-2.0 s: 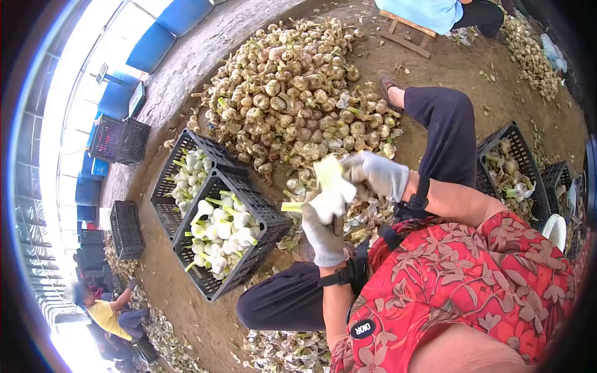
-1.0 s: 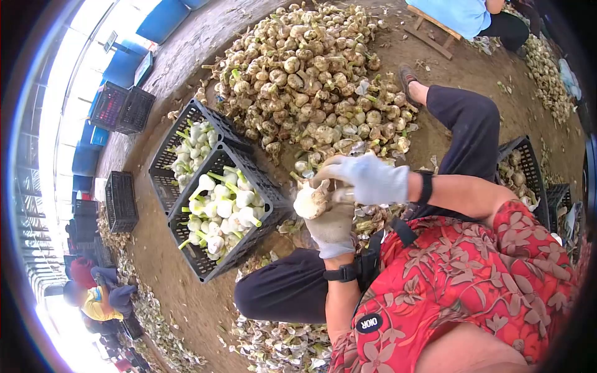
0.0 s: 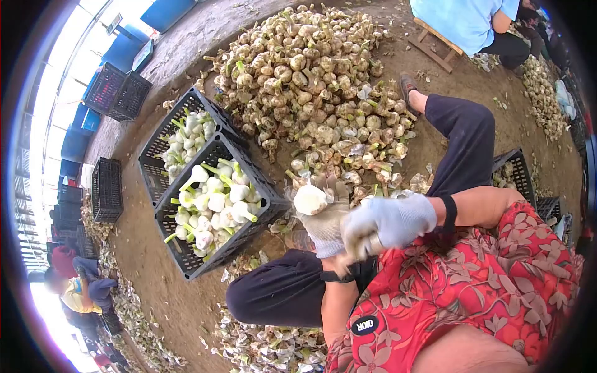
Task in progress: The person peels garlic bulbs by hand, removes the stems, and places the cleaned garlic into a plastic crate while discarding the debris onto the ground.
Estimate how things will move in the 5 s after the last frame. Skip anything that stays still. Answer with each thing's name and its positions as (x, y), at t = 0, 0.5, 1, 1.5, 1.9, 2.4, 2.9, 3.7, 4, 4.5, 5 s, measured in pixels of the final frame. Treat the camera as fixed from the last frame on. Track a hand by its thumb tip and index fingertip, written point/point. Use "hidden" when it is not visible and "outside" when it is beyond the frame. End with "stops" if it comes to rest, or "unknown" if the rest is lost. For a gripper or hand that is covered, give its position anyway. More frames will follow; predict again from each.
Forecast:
large white garlic bulb: (310, 200) (327, 190) (330, 191) (320, 191) (303, 202) hidden hidden hidden hidden hidden hidden
small garlic bulb with long green stem: hidden hidden hidden hidden hidden hidden (340, 167) (348, 183) (348, 185) (344, 181) (347, 195)
left hand: (294, 197)/(311, 180) (306, 192)/(319, 181) (311, 193)/(321, 185) (315, 193)/(319, 202) (284, 203)/(301, 194) (320, 180)/(322, 185) (339, 177)/(335, 167) (345, 185)/(340, 172) (348, 184)/(341, 172) (333, 184)/(339, 171) (335, 186)/(349, 177)
right hand: (365, 258)/(355, 254) (337, 212)/(335, 169) (348, 192)/(345, 177) (340, 186)/(339, 182) (369, 143)/(376, 140) (373, 52)/(364, 48) (360, 100)/(364, 102) (359, 160)/(351, 172) (361, 176)/(356, 168) (360, 179)/(353, 170) (363, 161)/(360, 154)

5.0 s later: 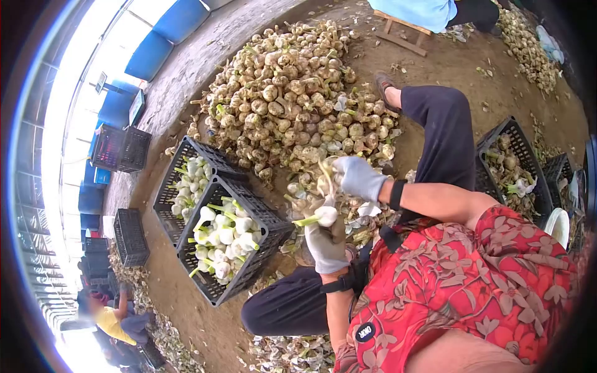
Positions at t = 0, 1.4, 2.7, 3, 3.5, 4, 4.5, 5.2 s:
small garlic bulb with long green stem: (326, 215) (310, 213) (312, 211) (317, 214) (313, 211) (315, 212) (322, 211) (325, 212)
left hand: (309, 212)/(321, 201) (294, 219)/(308, 211) (304, 216)/(304, 214) (308, 218)/(307, 217) (317, 214)/(309, 220) (316, 215)/(310, 221) (327, 216)/(315, 221) (336, 215)/(321, 222)
right hand: (336, 180)/(334, 173) (318, 224)/(316, 208) (311, 202)/(318, 206) (314, 202)/(325, 211) (326, 208)/(324, 201) (324, 200)/(322, 194) (323, 200)/(328, 204) (330, 204)/(332, 202)

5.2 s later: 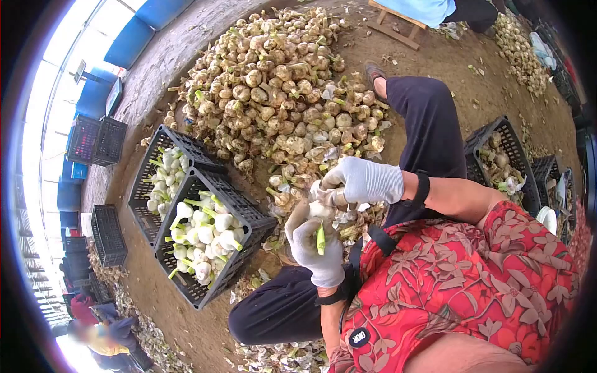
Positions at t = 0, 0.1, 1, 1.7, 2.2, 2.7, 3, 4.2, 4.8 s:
small garlic bulb with long green stem: (320, 211) (321, 211) (333, 189) (340, 204) (347, 196) (334, 201) (336, 204) (339, 211) (310, 187)
left hand: (334, 215)/(316, 223) (334, 214)/(317, 225) (332, 216)/(326, 203) (332, 214)/(331, 212) (304, 215)/(298, 208) (337, 206)/(323, 194) (336, 215)/(327, 206) (331, 219)/(327, 214) (303, 206)/(298, 200)
right hand: (326, 202)/(327, 199) (329, 199)/(324, 194) (330, 210)/(316, 161) (342, 217)/(314, 187) (347, 205)/(318, 162) (339, 209)/(325, 187) (348, 212)/(328, 195) (345, 213)/(330, 203) (327, 197)/(302, 182)

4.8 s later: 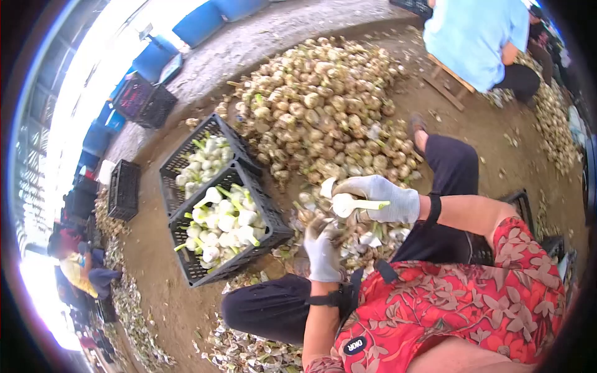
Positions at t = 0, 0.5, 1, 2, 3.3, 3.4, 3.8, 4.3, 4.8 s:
small garlic bulb with long green stem: (343, 204) (310, 220) (336, 232) hidden hidden hidden hidden hidden hidden
left hand: (328, 221)/(324, 216) (292, 216)/(306, 209) (324, 224)/(330, 222) (333, 151)/(336, 149) (345, 129)/(341, 123) (350, 127)/(340, 125) (347, 128)/(341, 126) (348, 148)/(348, 146) (384, 234)/(383, 230)
right hand: (354, 216)/(339, 198) (343, 118)/(306, 151) (339, 122)/(313, 151) (340, 137)/(316, 165) (357, 121)/(338, 139) (358, 119)/(339, 139) (358, 122)/(341, 142) (376, 98)/(356, 109) (407, 74)/(387, 85)

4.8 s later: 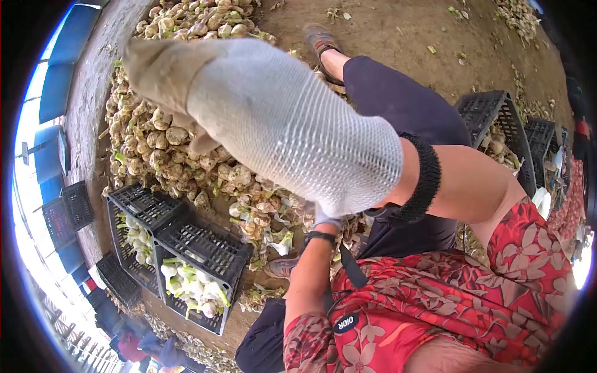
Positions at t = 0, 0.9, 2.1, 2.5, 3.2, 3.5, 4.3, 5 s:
garlic bulb with green stem: hidden (262, 301) (261, 304) (257, 298) (276, 301) (264, 285) (274, 304) (269, 299)
left hand: (342, 198)/(341, 192) (282, 292)/(250, 295) (236, 321)/(243, 296) (245, 306)/(245, 285) (251, 312)/(259, 281) (257, 306)/(243, 282) (269, 317)/(258, 282) (272, 307)/(249, 293)
right hand: (165, 63)/(161, 119) (257, 306)/(257, 287) (276, 290)/(260, 285) (283, 304)/(275, 301) (317, 260)/(290, 232) (275, 295)/(264, 269) (268, 302)/(269, 293) (274, 273)/(264, 261)

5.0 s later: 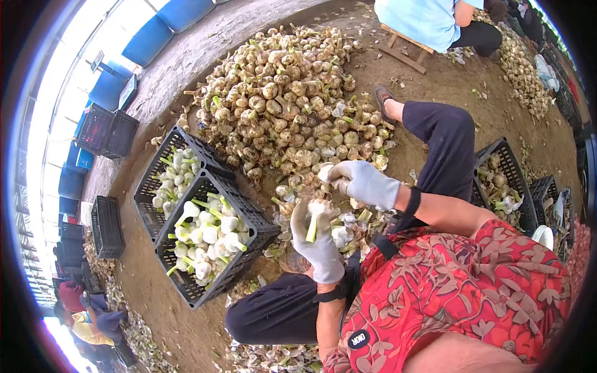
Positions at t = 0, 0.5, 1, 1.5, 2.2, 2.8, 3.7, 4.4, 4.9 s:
garlic bulb with green stem: (318, 209) (326, 211) (326, 215) (298, 212) (309, 212) (259, 264) (324, 224) (328, 227) (333, 228)
left hand: (321, 213)/(301, 203) (328, 215)/(316, 205) (314, 227)/(311, 203) (285, 221)/(296, 209) (295, 219)/(303, 203) (238, 263)/(229, 253) (331, 213)/(308, 193) (329, 213)/(303, 202) (294, 213)/(315, 199)
right hand: (333, 185)/(327, 179) (337, 204)/(334, 198) (338, 185)/(340, 184) (325, 204)/(321, 197) (316, 199)/(315, 203) (333, 215)/(329, 211) (323, 185)/(324, 209) (319, 198)/(318, 201) (329, 194)/(326, 187)

